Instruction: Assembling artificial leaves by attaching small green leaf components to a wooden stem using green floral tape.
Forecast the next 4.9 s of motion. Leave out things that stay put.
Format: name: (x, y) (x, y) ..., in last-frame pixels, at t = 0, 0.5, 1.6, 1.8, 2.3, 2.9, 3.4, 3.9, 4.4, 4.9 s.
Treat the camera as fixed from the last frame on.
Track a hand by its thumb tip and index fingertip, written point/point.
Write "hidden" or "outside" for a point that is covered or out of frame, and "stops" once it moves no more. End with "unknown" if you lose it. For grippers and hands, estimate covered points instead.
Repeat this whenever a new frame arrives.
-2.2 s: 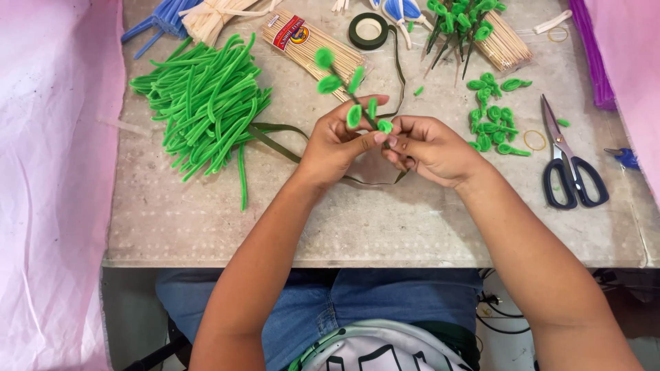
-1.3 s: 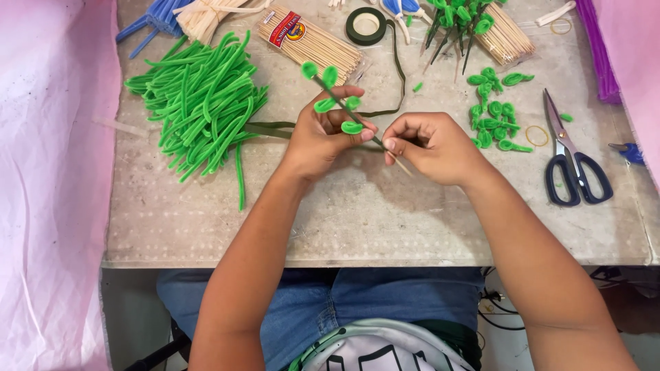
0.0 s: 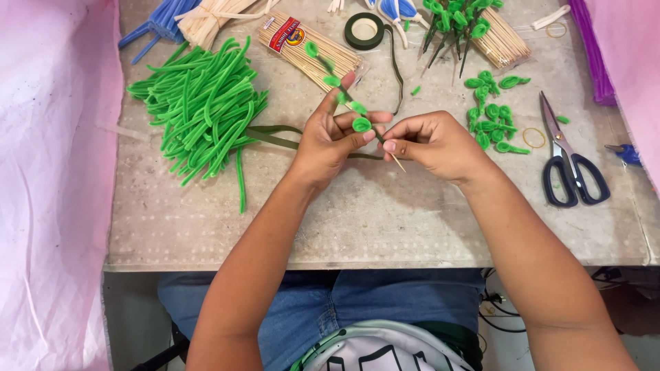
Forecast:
tape-wrapped stem with green leaves: (354, 106) (350, 97) (345, 98) (345, 99) (340, 100) (344, 91) (350, 84) (336, 84) (348, 79) (328, 89)
left hand: (376, 137)/(355, 77) (377, 132)/(368, 102) (381, 132)/(372, 103) (376, 132)/(365, 99) (378, 131)/(359, 90) (386, 132)/(378, 116) (375, 129)/(372, 103) (372, 123)/(364, 87) (384, 129)/(380, 109) (371, 120)/(369, 108)
right hand: (383, 149)/(380, 144) (384, 142)/(383, 134) (382, 145)/(382, 143) (387, 144)/(384, 140) (386, 144)/(382, 145) (375, 145)/(381, 139) (380, 140)/(379, 146) (384, 148)/(384, 153) (376, 151)/(386, 144) (388, 131)/(383, 139)

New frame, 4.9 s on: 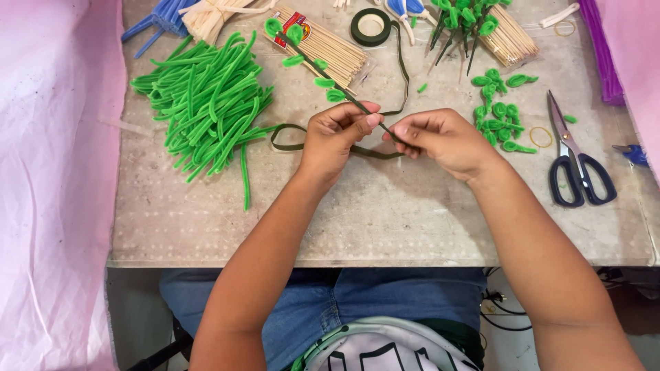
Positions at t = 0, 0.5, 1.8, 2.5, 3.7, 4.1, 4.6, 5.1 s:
tape-wrapped stem with green leaves: (336, 86) (351, 79) (351, 78) (330, 70) (333, 75) (374, 78) (394, 85) (394, 85)
dark green floral tape strip: (363, 151) (368, 157) (294, 147) (365, 156) (292, 146) (296, 137) stops
left hand: (379, 117)/(377, 106) (382, 129)/(387, 115) (382, 132)/(389, 128) (374, 127)/(376, 121) (374, 111)/(379, 98) (387, 130)/(390, 123) (403, 144)/(401, 140) (403, 146)/(396, 146)
right hand: (395, 129)/(391, 137) (391, 150)/(388, 150) (393, 145)/(391, 145) (398, 148)/(396, 145) (388, 127)/(390, 155) (402, 113)/(398, 115) (396, 114)/(402, 108) (399, 114)/(401, 111)

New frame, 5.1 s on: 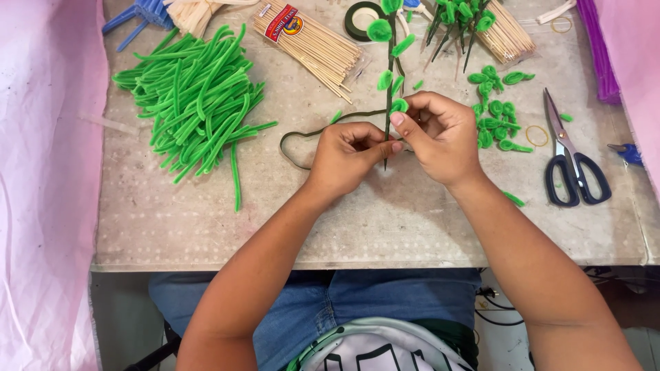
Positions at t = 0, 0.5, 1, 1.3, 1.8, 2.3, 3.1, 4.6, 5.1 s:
tape-wrapped stem with green leaves: (390, 82) (393, 85) (394, 85) (393, 86) (405, 88) (408, 87) (432, 73) (422, 78) (426, 83)
left hand: (399, 145)/(392, 146) (406, 143)/(404, 143) (406, 145)/(408, 144) (403, 145)/(408, 146) (403, 145)/(407, 145) (406, 146)/(404, 141) (407, 168)/(403, 144) (404, 161)/(395, 155) (401, 145)/(411, 138)
right hand: (395, 113)/(398, 109) (400, 113)/(397, 113) (406, 113)/(403, 113) (401, 120)/(392, 118) (404, 119)/(401, 121) (401, 118)/(402, 121) (422, 108)/(417, 106) (405, 116)/(400, 112) (418, 112)/(415, 111)

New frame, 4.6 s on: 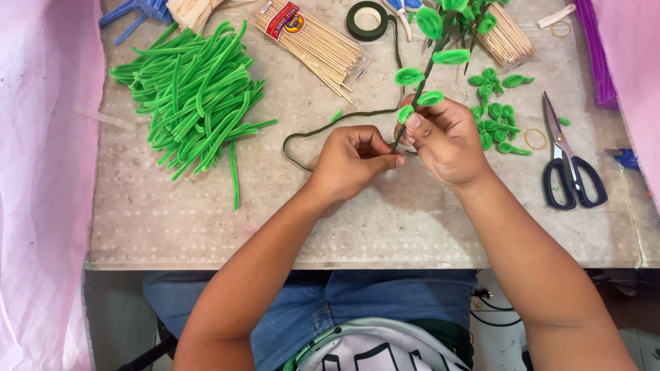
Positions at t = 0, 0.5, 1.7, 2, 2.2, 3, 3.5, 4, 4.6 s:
tape-wrapped stem with green leaves: (425, 78) (430, 85) (420, 81) (415, 81) (419, 81) (445, 100) (425, 85) (443, 89) (430, 78)
left hand: (405, 161)/(396, 155) (404, 146)/(414, 139) (398, 146)/(399, 145) (400, 141)/(403, 138) (402, 142)/(405, 141) (415, 161)/(414, 165) (409, 152)/(410, 151) (406, 163)/(417, 167) (406, 154)/(409, 151)
right hand: (407, 117)/(402, 112) (420, 113)/(417, 111) (392, 124)/(401, 135) (388, 120)/(394, 131) (399, 112)/(399, 93) (470, 77)/(464, 59) (399, 128)/(398, 124) (402, 137)/(414, 142) (415, 110)/(405, 126)

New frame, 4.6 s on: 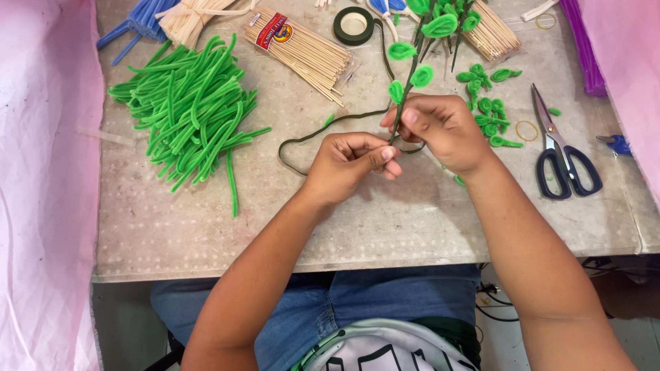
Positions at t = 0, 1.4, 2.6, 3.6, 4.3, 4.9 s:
tape-wrapped stem with green leaves: (409, 78) (381, 87) (446, 13) (449, 22) stops
bare wooden skewer: hidden hidden hidden hidden (332, 100) (369, 112)
left hand: (395, 152)/(398, 150) (394, 147)/(397, 147) (392, 159)/(396, 163) (386, 168)/(387, 140) (325, 103)/(333, 94) (366, 109)/(362, 113)
right hand: (401, 110)/(393, 126) (390, 130)/(387, 136) (454, 23)/(474, 22) (344, 207)/(371, 176) (372, 133)/(376, 116) (377, 118)/(380, 117)

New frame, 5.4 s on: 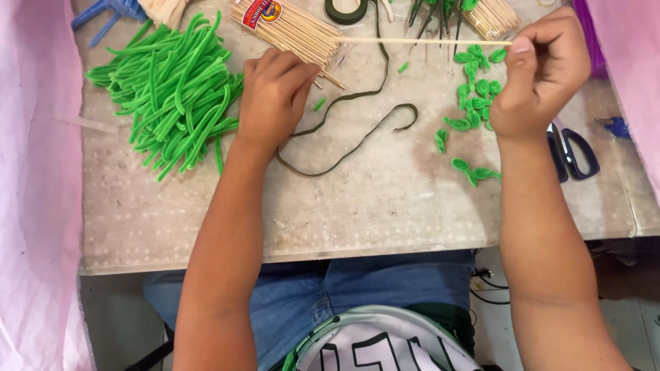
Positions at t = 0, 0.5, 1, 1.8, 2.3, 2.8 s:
bare wooden skewer: (425, 41) (363, 164) (345, 144) (359, 153) (369, 154) (365, 153)
small green pipe-cleaner leaf: (441, 140) (438, 135) (434, 130) (382, 87) (399, 76) (401, 79)
left hand: (315, 76)/(318, 71) (399, 140)/(413, 153) (367, 106)/(388, 119) (378, 99)/(389, 121) (386, 105)/(411, 106) (379, 109)/(405, 109)
right hand: (523, 35)/(519, 52) (397, 116)/(410, 129) (443, 138)/(444, 148) (390, 92)/(387, 89) (405, 78)/(402, 76) (404, 80)/(400, 78)

